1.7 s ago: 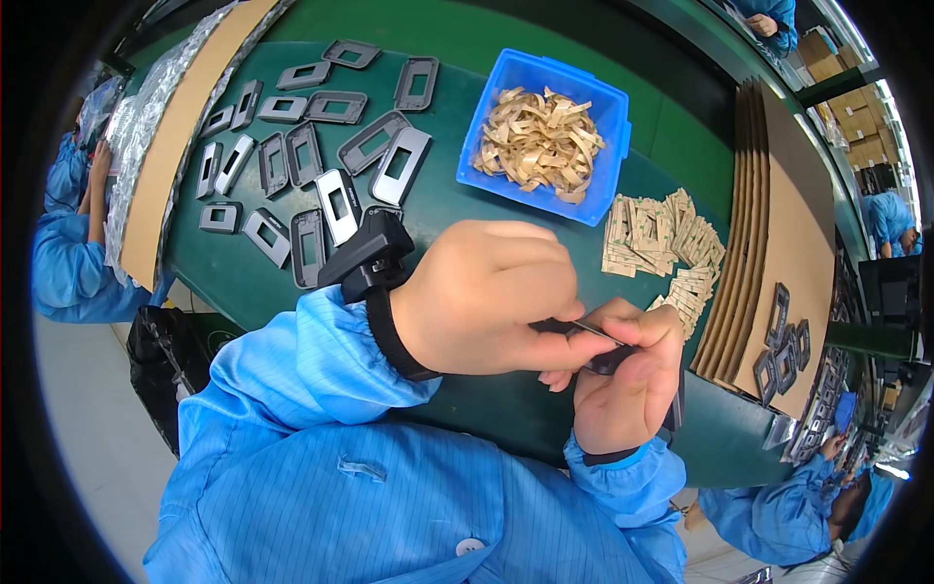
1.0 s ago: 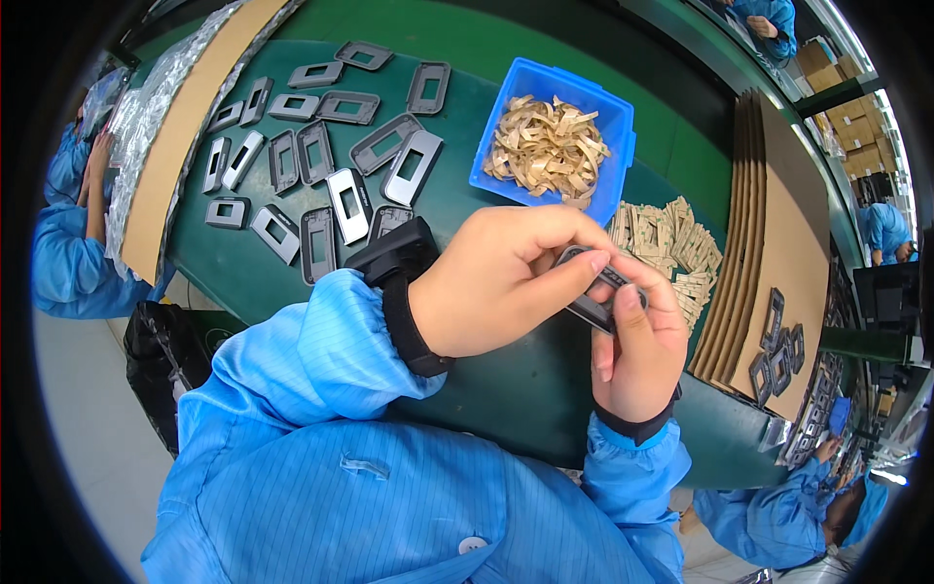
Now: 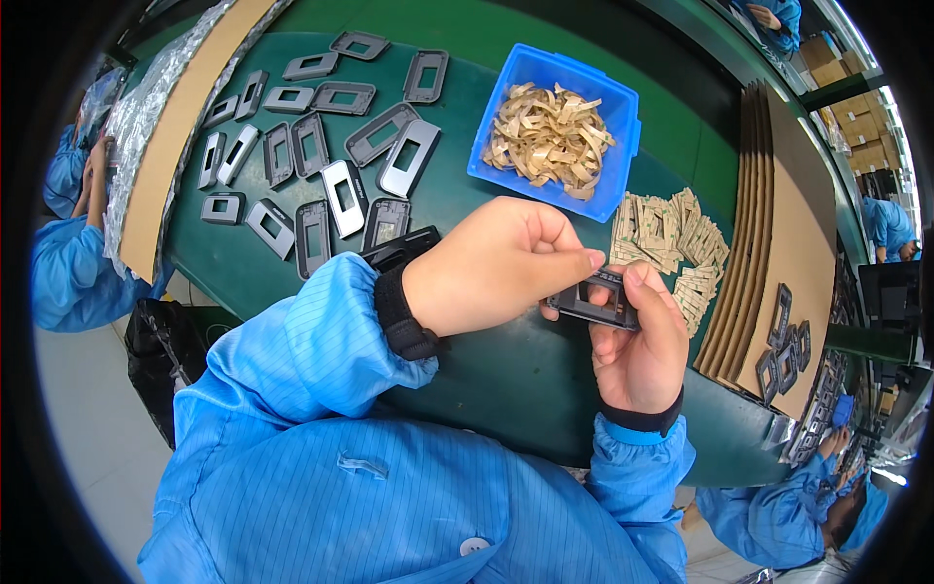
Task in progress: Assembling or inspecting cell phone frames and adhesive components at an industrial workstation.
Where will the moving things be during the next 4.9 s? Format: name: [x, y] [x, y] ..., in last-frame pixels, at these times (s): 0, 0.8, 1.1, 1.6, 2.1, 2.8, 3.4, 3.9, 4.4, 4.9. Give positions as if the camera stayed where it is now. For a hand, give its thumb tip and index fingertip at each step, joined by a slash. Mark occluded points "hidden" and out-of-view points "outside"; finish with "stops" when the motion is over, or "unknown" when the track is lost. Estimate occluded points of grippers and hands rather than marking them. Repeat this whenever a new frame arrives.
dark grey phone frame: [595, 299] [604, 261] [614, 249] [615, 246] [598, 263] [607, 278] [607, 250] [597, 249] stops
left hand: [605, 257]/[582, 284] [585, 263]/[603, 242] [582, 284]/[601, 263] [577, 298]/[595, 279] [527, 153]/[527, 147] [584, 242]/[597, 230] [599, 291]/[611, 272] [589, 287]/[600, 271] [585, 290]/[596, 276] [587, 284]/[600, 267]
right hand: [641, 272]/[619, 273] [584, 312]/[623, 250] [583, 308]/[622, 259] [584, 303]/[611, 262] [614, 308]/[630, 254] [632, 291]/[630, 260] [600, 315]/[625, 268] [592, 315]/[614, 274] [591, 312]/[609, 278] [594, 311]/[614, 269]

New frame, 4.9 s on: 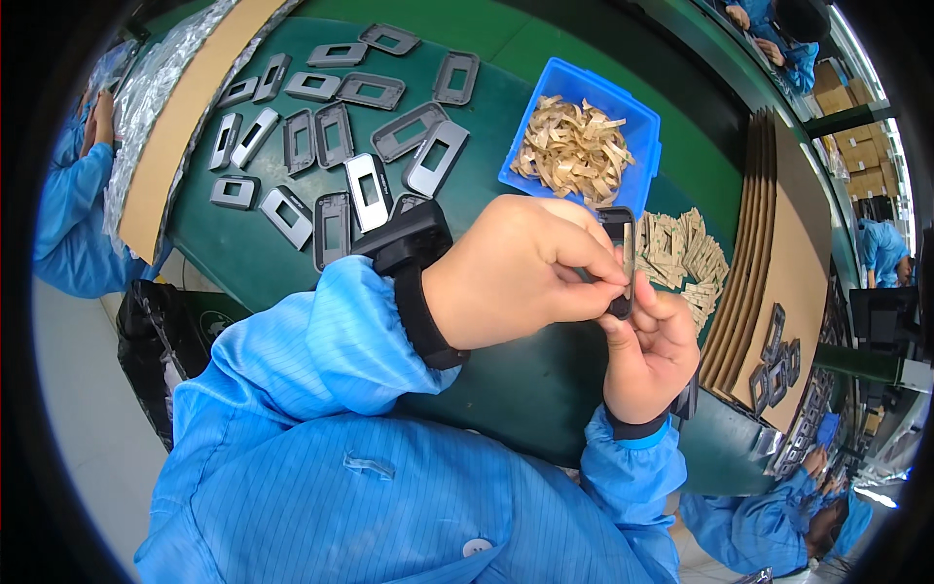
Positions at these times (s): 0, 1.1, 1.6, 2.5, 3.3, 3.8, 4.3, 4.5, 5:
dark grey phone frame: [619, 261] [650, 238] [644, 243] [632, 254] [630, 253] [631, 253] [633, 252] [629, 246] [621, 235]
left hand: [607, 294]/[620, 279] [535, 243]/[525, 241] [587, 157]/[604, 143] [629, 292]/[642, 280] [624, 288]/[641, 277] [623, 291]/[636, 277] [627, 296]/[636, 280] [618, 270]/[629, 257] [538, 102]/[547, 87]
right hand: [609, 320]/[630, 282] [635, 296]/[677, 258] unknown

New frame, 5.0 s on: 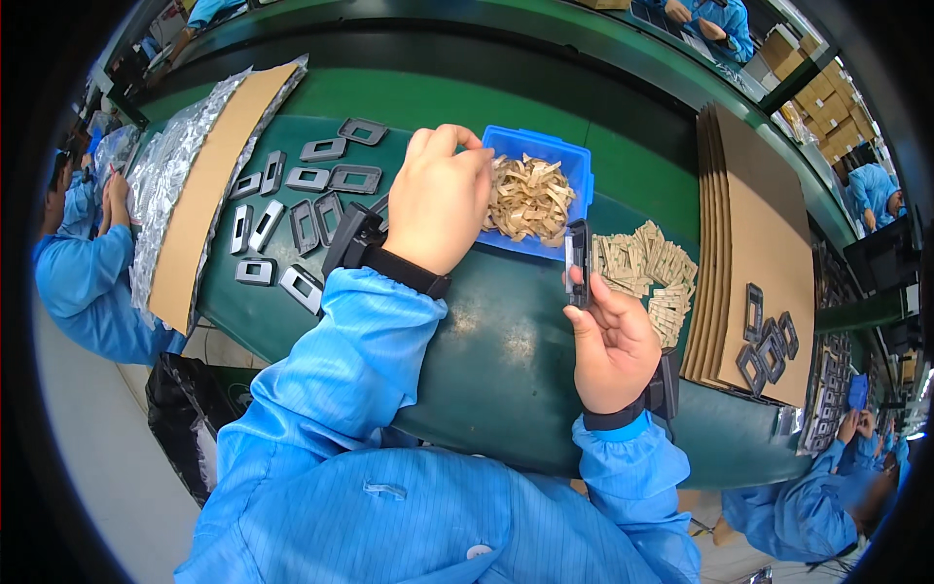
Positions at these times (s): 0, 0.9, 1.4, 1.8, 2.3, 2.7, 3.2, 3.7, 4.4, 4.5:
dark grey phone frame: [578, 263] [593, 323] [602, 334] [586, 333] [579, 319] [556, 325] [780, 316] [776, 302] stops
dark grey phone frame: [402, 279] [402, 279] [402, 279] [402, 279] [402, 279] [402, 279] [402, 279] [414, 294] [531, 336] [531, 337]
left hand: [482, 169]/[487, 154] [579, 335]/[597, 302] [573, 340]/[602, 304] [561, 317]/[587, 302] [561, 307]/[560, 305] [562, 309]/[537, 305] [455, 354]/[460, 342] [420, 344]/[417, 323] [579, 307]/[568, 294] [572, 302]/[570, 287]
right hand: [574, 311]/[589, 277] [611, 322]/[611, 310] [612, 328]/[608, 316] [621, 320]/[605, 308] [634, 298]/[593, 292] [597, 304]/[568, 296] [794, 328]/[800, 326] [807, 306]/[812, 303] [623, 287]/[633, 280] [626, 289]/[637, 279]

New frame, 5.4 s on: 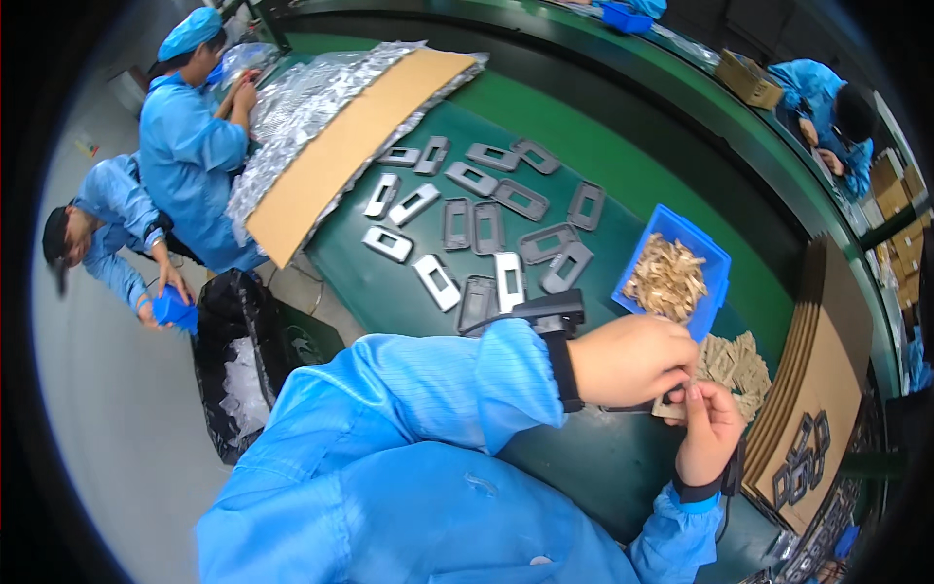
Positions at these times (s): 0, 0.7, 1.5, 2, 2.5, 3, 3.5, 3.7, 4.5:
tan paper-backed adhesive gasket: [674, 401] [677, 407] [703, 376] [705, 380] [704, 378] [704, 379] [712, 390] [714, 388] [704, 386]
left hand: [680, 379]/[681, 373] [677, 385]/[679, 373] [681, 340]/[693, 332] [666, 307]/[679, 299] [673, 386]/[678, 377] [681, 390]/[692, 370] [683, 402]/[689, 385] [682, 397]/[693, 380] [696, 419]/[702, 409]
right hand: [693, 389]/[688, 384] [695, 392]/[687, 385] [691, 386]/[696, 364] [692, 389]/[701, 368] [688, 391]/[712, 360] [724, 389]/[706, 363] [709, 394]/[708, 383] [710, 391]/[710, 381] [725, 397]/[714, 377]

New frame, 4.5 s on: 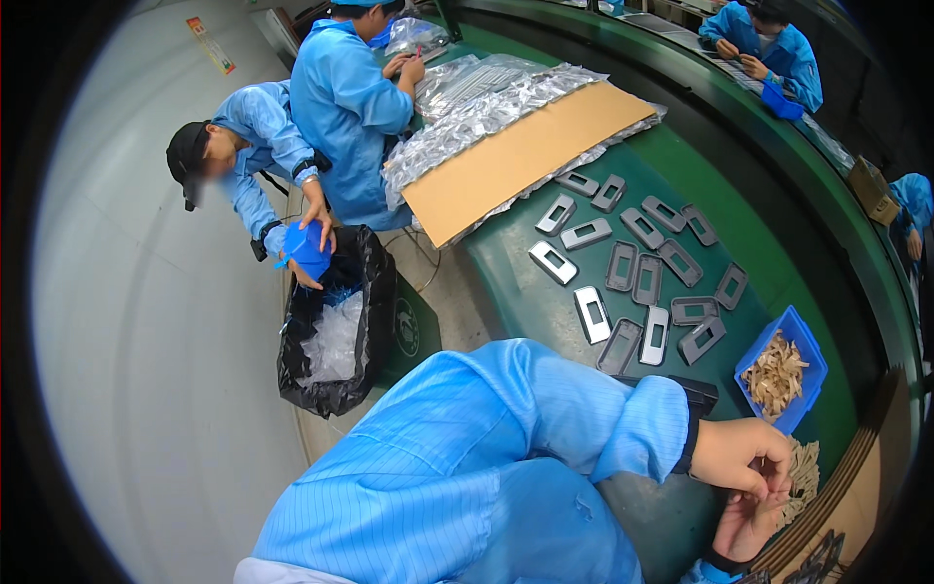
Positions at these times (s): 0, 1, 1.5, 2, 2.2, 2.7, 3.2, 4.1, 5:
tan paper-backed adhesive gasket: [769, 474] [775, 487] [774, 480] [780, 478] [786, 482] [789, 476] [789, 479] [796, 465] [799, 465]
left hand: [756, 501]/[763, 493] [760, 490]/[764, 482] [759, 500]/[770, 485] [762, 488]/[771, 476] [769, 476]/[773, 469] [772, 466]/[773, 463] [770, 472]/[777, 463] [763, 478]/[771, 467] [768, 480]/[775, 468]

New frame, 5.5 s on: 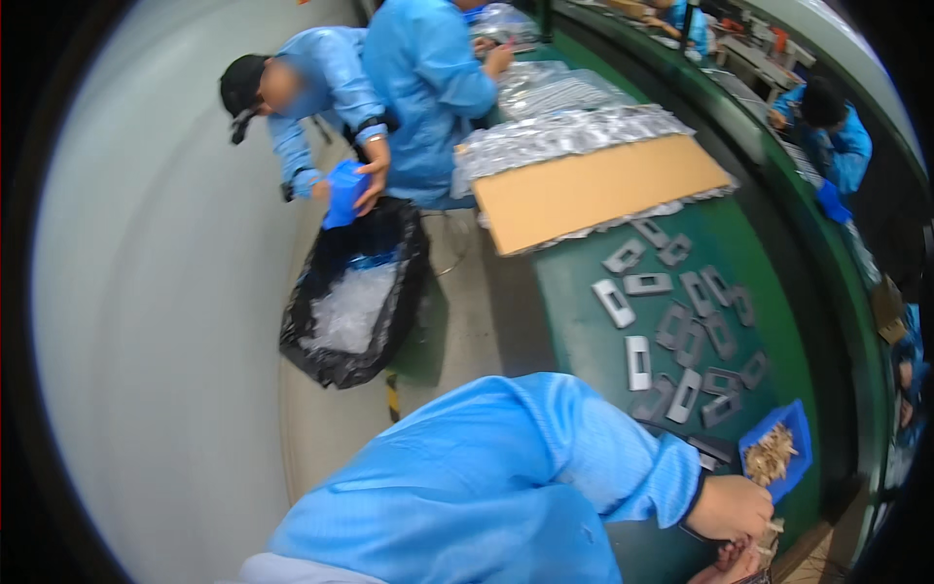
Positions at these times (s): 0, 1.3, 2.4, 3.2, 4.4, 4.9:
tan paper-backed adhesive gasket: [766, 537] [745, 542] [742, 545] [745, 546] [744, 538] [747, 527]
left hand: [738, 539]/[743, 533] [733, 526]/[741, 523] [735, 532]/[738, 527] [732, 534]/[735, 522] [723, 533]/[734, 519] [728, 514]/[747, 501]
right hand: [747, 544]/[743, 541] [726, 533]/[729, 524] [724, 545]/[722, 539] [735, 540]/[754, 524] [733, 536]/[732, 525] [727, 544]/[720, 552]

